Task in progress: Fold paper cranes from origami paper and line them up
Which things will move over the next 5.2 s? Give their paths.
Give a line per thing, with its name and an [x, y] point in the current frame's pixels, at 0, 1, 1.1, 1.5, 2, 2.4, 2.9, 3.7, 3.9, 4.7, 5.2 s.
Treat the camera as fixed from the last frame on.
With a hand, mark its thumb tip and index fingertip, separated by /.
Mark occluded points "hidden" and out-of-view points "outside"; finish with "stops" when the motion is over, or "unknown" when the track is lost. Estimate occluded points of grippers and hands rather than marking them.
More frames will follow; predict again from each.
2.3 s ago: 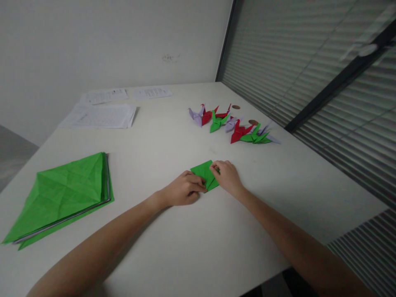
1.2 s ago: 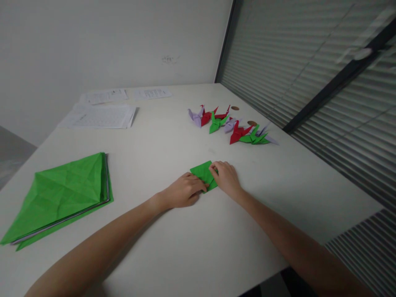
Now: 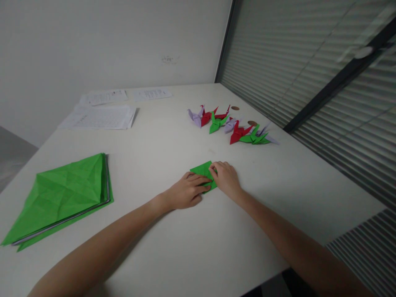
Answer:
right hand: [211, 168]/[211, 170] [211, 168]/[211, 170] [211, 167]/[211, 170] [211, 168]/[211, 170] [211, 169]/[211, 168] [212, 169]/[212, 167] [212, 173]/[212, 167] [225, 164]/[215, 165] [224, 171]/[213, 176] [227, 169]/[216, 173] [227, 169]/[216, 173]

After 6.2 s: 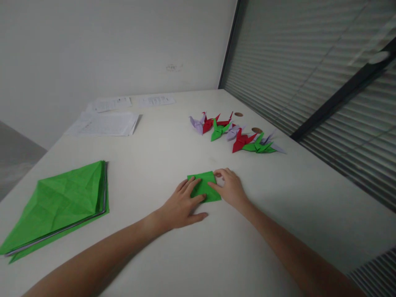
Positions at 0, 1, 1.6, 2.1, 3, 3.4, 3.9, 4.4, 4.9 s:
left hand: [206, 217]/[206, 197] [205, 215]/[204, 192] [203, 213]/[204, 190] [203, 213]/[204, 190] [202, 212]/[204, 190] [201, 211]/[204, 189] [201, 212]/[207, 189] [201, 212]/[205, 192] [201, 212]/[206, 190]
right hand: [210, 181]/[213, 175] [214, 185]/[200, 182] [211, 186]/[200, 185] [209, 187]/[201, 186] [210, 187]/[202, 186] [210, 188]/[202, 187] [211, 190]/[203, 187] [208, 193]/[202, 190] [213, 194]/[201, 189]

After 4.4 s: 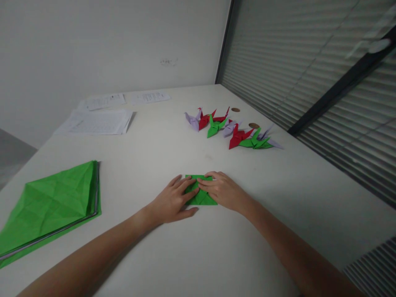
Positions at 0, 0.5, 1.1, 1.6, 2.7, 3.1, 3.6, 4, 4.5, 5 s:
left hand: [197, 211]/[200, 191] [196, 211]/[202, 188] [197, 211]/[202, 189] [196, 210]/[201, 189] [195, 207]/[196, 184] [196, 206]/[196, 184] [195, 208]/[200, 189] [189, 195]/[195, 188] [188, 192]/[192, 179] [196, 200]/[198, 190]
right hand: [204, 191]/[198, 188] [209, 192]/[196, 187] [206, 191]/[196, 187] [213, 192]/[197, 189] [203, 202]/[201, 193] [203, 202]/[204, 195] [205, 197]/[202, 193] [199, 205]/[196, 191] [205, 188]/[200, 177] [208, 209]/[197, 191]

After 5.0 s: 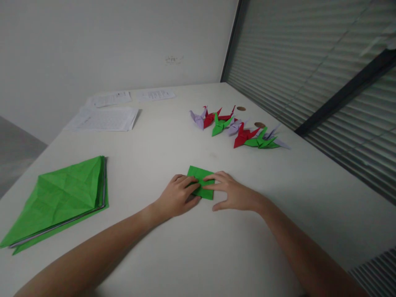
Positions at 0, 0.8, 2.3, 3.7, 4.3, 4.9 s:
left hand: [200, 198]/[202, 188] [197, 193]/[198, 194] [197, 202]/[206, 197] [195, 203]/[205, 203] [195, 203]/[211, 195] [197, 204]/[212, 193]
right hand: [211, 207]/[201, 189] [212, 185]/[209, 188] [213, 176]/[217, 176] stops

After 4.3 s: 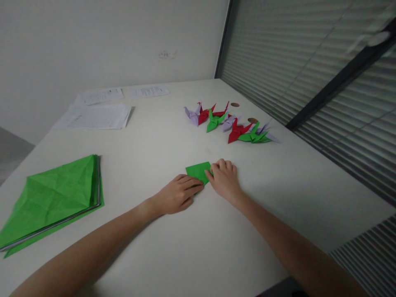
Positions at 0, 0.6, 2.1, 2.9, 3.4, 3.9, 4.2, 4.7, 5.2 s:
small folded green origami paper: [199, 175] [199, 174] [204, 180] [204, 183] [204, 185] stops
left hand: [192, 197]/[206, 190] [193, 199]/[207, 187] [199, 204]/[201, 190] [199, 203]/[200, 188] [197, 197]/[198, 177] stops
right hand: [207, 171]/[213, 171] [207, 171]/[212, 170] [208, 172]/[209, 164] [206, 175]/[196, 175] [207, 181]/[196, 178] [206, 180]/[195, 180] [206, 181]/[194, 180] [208, 180]/[194, 180] [209, 181]/[195, 180]

